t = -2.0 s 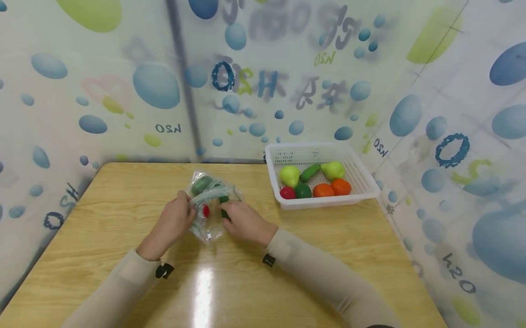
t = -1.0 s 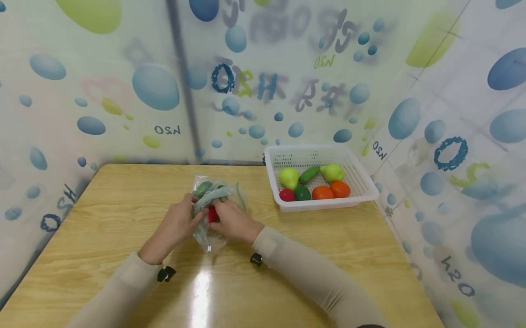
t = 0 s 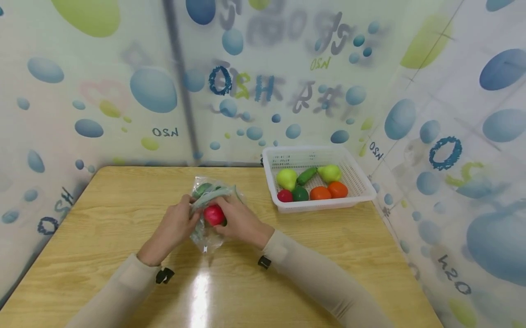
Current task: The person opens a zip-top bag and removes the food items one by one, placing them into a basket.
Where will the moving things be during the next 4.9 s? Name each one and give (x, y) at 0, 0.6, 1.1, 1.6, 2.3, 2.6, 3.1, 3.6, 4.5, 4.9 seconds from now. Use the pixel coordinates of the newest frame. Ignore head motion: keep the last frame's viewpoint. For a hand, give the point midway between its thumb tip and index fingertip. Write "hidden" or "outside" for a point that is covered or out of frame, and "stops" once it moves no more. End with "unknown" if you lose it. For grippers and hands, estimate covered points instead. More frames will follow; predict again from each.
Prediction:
round red fruit: (214, 215) (216, 212) (221, 207) (232, 197) (261, 178) (275, 173) (281, 174) (280, 185) stops
right hand: (207, 215) (209, 213) (215, 208) (225, 199) (255, 180) (269, 174) (277, 175) (275, 175) (223, 211) (211, 218)

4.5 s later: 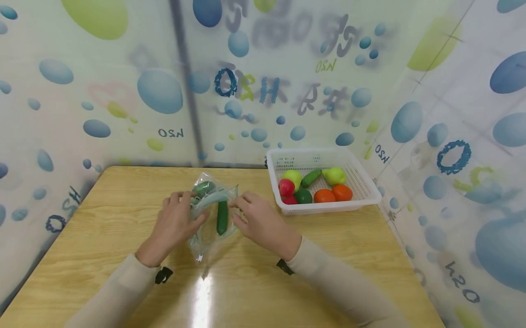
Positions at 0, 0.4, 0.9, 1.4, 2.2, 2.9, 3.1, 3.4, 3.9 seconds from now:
long green cucumber: (223, 215) (221, 214) (222, 212) (226, 203) (221, 201) (222, 206) (223, 206) (226, 204) (232, 202)
left hand: (197, 204) (199, 201) (202, 202) (206, 206) (203, 214) (202, 215) (201, 215) stops
right hand: (227, 212) (215, 218) (218, 217) (220, 216) (227, 211) (229, 209) (230, 209) (236, 208) (243, 204)

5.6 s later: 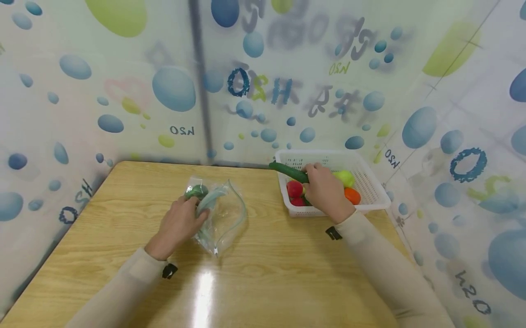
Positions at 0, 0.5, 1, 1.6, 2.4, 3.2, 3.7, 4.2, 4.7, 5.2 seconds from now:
long green cucumber: (293, 173) (316, 167) (323, 174) (321, 179) (326, 179) stops
dark green avocado: (196, 193) (196, 193) (196, 193) (196, 193) (196, 193) (207, 191) (210, 192) (214, 202) (222, 210) (227, 212)
left hand: (199, 210) (197, 210) (197, 211) (198, 208) (204, 198) (202, 197) (198, 198) (201, 198) (201, 209) (208, 206)
right hand: (301, 178) (323, 174) (329, 179) (320, 175) (282, 189) (216, 218) (222, 208) (221, 207) (218, 206) (216, 211)

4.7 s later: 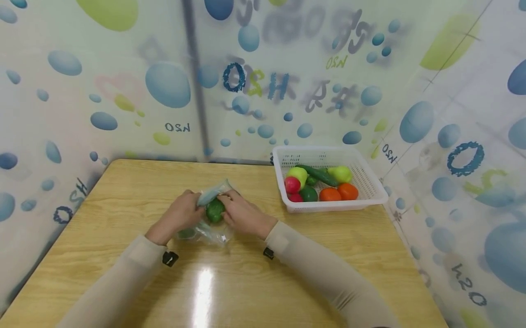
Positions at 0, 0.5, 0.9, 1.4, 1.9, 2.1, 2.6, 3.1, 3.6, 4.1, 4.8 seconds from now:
clear zip-top bag: (211, 217) (214, 217) (217, 214) (216, 213) (217, 212) (217, 211) (217, 209) (216, 209) (213, 208) stops
dark green avocado: (215, 210) (220, 210) (224, 207) (225, 207) (228, 205) (231, 202) (250, 190) (291, 175) (314, 177) (317, 181) (318, 185)
left hand: (198, 207) (205, 204) (206, 199) (204, 198) (203, 196) (202, 196) (200, 196) (198, 196) (195, 196) (192, 195) (198, 193)
right hand: (215, 204) (214, 209) (218, 206) (217, 206) (219, 204) (221, 202) (240, 189) (281, 174) (307, 177) (311, 182) (307, 184)

